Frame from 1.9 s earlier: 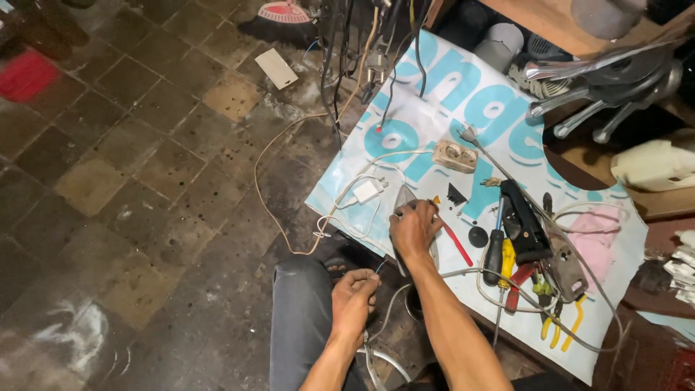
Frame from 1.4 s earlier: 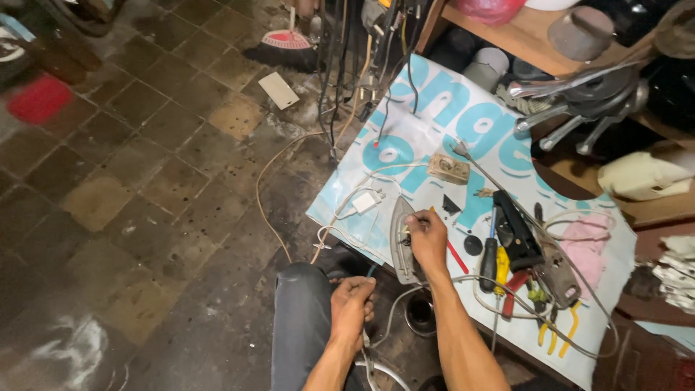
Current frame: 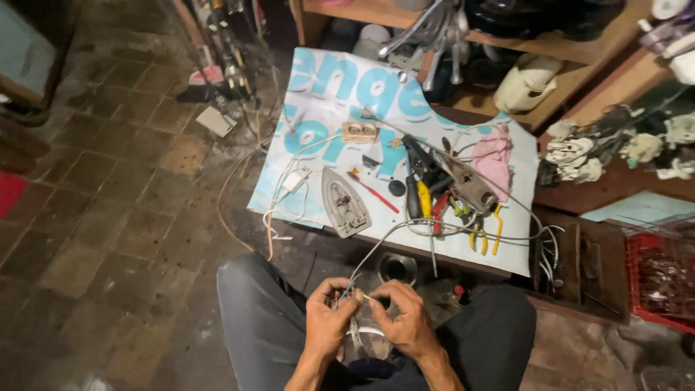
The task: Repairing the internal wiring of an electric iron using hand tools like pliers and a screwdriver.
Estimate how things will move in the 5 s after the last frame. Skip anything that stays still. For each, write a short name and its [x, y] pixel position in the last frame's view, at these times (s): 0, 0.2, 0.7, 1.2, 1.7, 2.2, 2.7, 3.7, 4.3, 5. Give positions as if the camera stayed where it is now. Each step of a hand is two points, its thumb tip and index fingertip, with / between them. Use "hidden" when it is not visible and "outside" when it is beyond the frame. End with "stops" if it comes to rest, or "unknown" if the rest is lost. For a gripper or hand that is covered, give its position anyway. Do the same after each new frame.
short cream-sleeved wire piece: [363, 295] [371, 292] [360, 280] [356, 278] [358, 276] [359, 277] [360, 276] [363, 270] [353, 265] [363, 276]
left hand: [358, 301]/[354, 289] [371, 299]/[370, 286] [364, 287]/[357, 270] [361, 283]/[350, 261] [362, 282]/[346, 258] [363, 284]/[345, 263] [365, 280]/[346, 262] [365, 277]/[365, 276] [358, 270]/[359, 280] [368, 283]/[372, 285]
right hand: [374, 307]/[374, 301] [383, 301]/[384, 297] [372, 290]/[371, 286] [370, 284]/[368, 280] [376, 284]/[372, 281] [374, 284]/[374, 283] [377, 283]/[376, 279] [377, 280]/[375, 277] [382, 275]/[380, 267] [375, 271]/[370, 263]

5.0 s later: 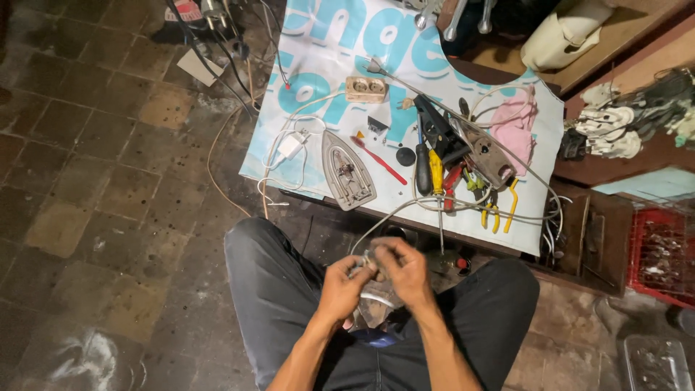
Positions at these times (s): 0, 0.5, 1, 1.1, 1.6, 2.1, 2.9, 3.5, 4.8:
gray power cord: [424, 199] [383, 211] [409, 197] [413, 195] stops
short cream-sleeved wire piece: [366, 260] [335, 230] [337, 221] [339, 223] [358, 236] [364, 239] [360, 238] stops
left hand: [372, 269]/[375, 270] [328, 229]/[337, 235] [338, 229]/[344, 227] [339, 229]/[345, 228] [353, 238]/[356, 238] [357, 242]/[361, 245] [367, 250]/[371, 247] [366, 251]/[368, 242] [356, 244]/[359, 244]
right hand: [379, 255]/[374, 245] [398, 194]/[394, 194] [382, 213]/[381, 209] [376, 229]/[375, 223] [372, 247]/[370, 241] [375, 250]/[374, 248] [375, 253]/[378, 247] [374, 253]/[376, 247] [368, 257]/[368, 251]

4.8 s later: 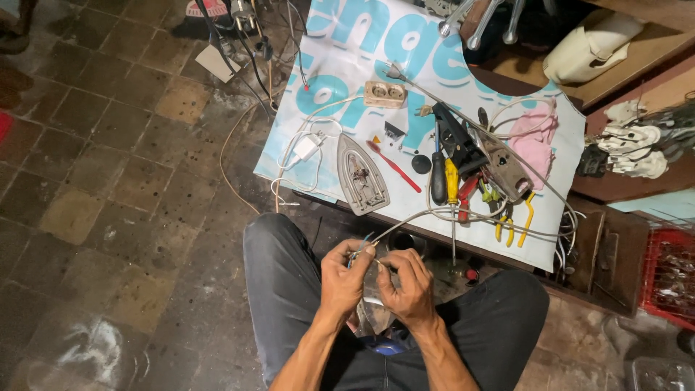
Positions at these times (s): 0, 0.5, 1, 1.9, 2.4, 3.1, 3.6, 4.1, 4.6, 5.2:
gray power cord: [433, 211] [436, 210] [436, 209] [434, 209] [434, 208] [431, 206] [425, 208] [416, 211] [421, 210] [423, 213]
short cream-sleeved wire piece: [372, 251] [374, 256] [372, 253] [381, 254] [382, 257] [393, 241] [379, 249] [377, 244] [387, 241] [390, 241]
left hand: [370, 253]/[373, 252] [366, 256]/[371, 254] [362, 249]/[367, 250] [381, 260]/[380, 257] [383, 266]/[382, 259] [370, 251]/[364, 240] [373, 256]/[366, 241] [352, 242]/[355, 237] [341, 247]/[344, 234] [346, 242]/[345, 235]
right hand: [382, 267]/[384, 261] [382, 267]/[385, 261] [385, 263]/[388, 256] [388, 252]/[387, 250] [390, 255]/[388, 249] [412, 242]/[413, 239] [394, 250]/[396, 247] [394, 250]/[396, 246] [402, 247]/[406, 243] [404, 246]/[407, 242]

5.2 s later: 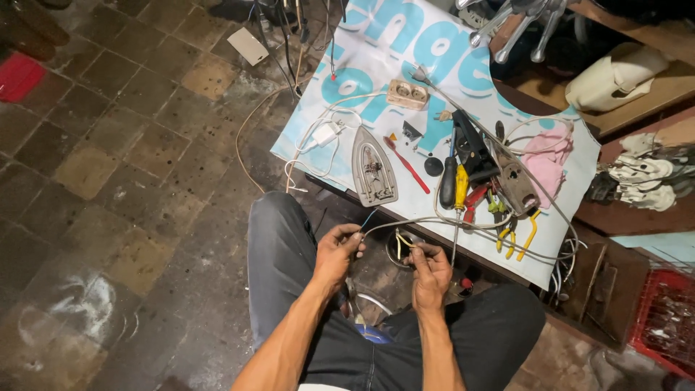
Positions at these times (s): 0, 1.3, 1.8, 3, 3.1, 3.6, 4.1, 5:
gray power cord: [438, 219] [440, 217] [441, 217] [463, 228] stops
short cream-sleeved wire piece: [402, 241] [391, 245] [388, 247] [365, 198] [365, 194] [369, 190] [370, 190] [372, 203]
left hand: [359, 236]/[358, 229] [372, 241]/[367, 230] [383, 249]/[379, 242] [362, 206]/[360, 199] [362, 199]/[360, 195] [362, 193]/[361, 192] [363, 191]/[363, 189] [367, 202]/[370, 199]
right hand: [416, 248]/[418, 245] [406, 250]/[408, 246] [400, 253]/[402, 249] [402, 243]/[403, 239] [399, 238]/[400, 234] [379, 206]/[387, 202] [378, 202]/[384, 199] [381, 208]/[384, 205]

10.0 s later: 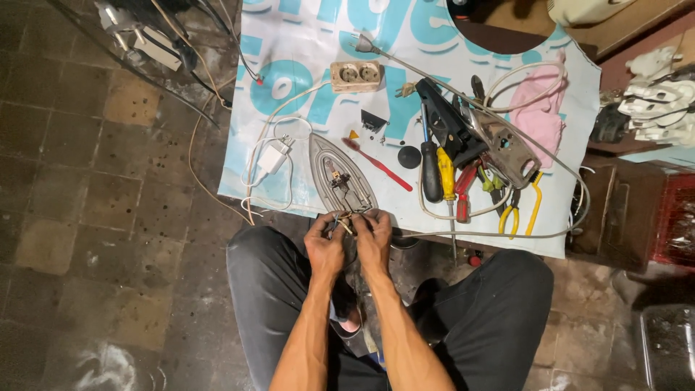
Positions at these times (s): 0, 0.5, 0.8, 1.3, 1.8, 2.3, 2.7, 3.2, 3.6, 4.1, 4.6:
red-handled pliers: [466, 179] [466, 179] [466, 179] [469, 176] [480, 216] [373, 246] [370, 238] [369, 235] stops
right hand: [357, 215]/[368, 214] [357, 214]/[368, 209] [368, 209]/[372, 206] [474, 169]/[482, 164] [490, 196]/[477, 197] [376, 251]/[373, 250] [371, 244]/[369, 242] [368, 241]/[371, 244] [369, 239]/[368, 244] [368, 238]/[368, 241] [364, 236]/[369, 240]

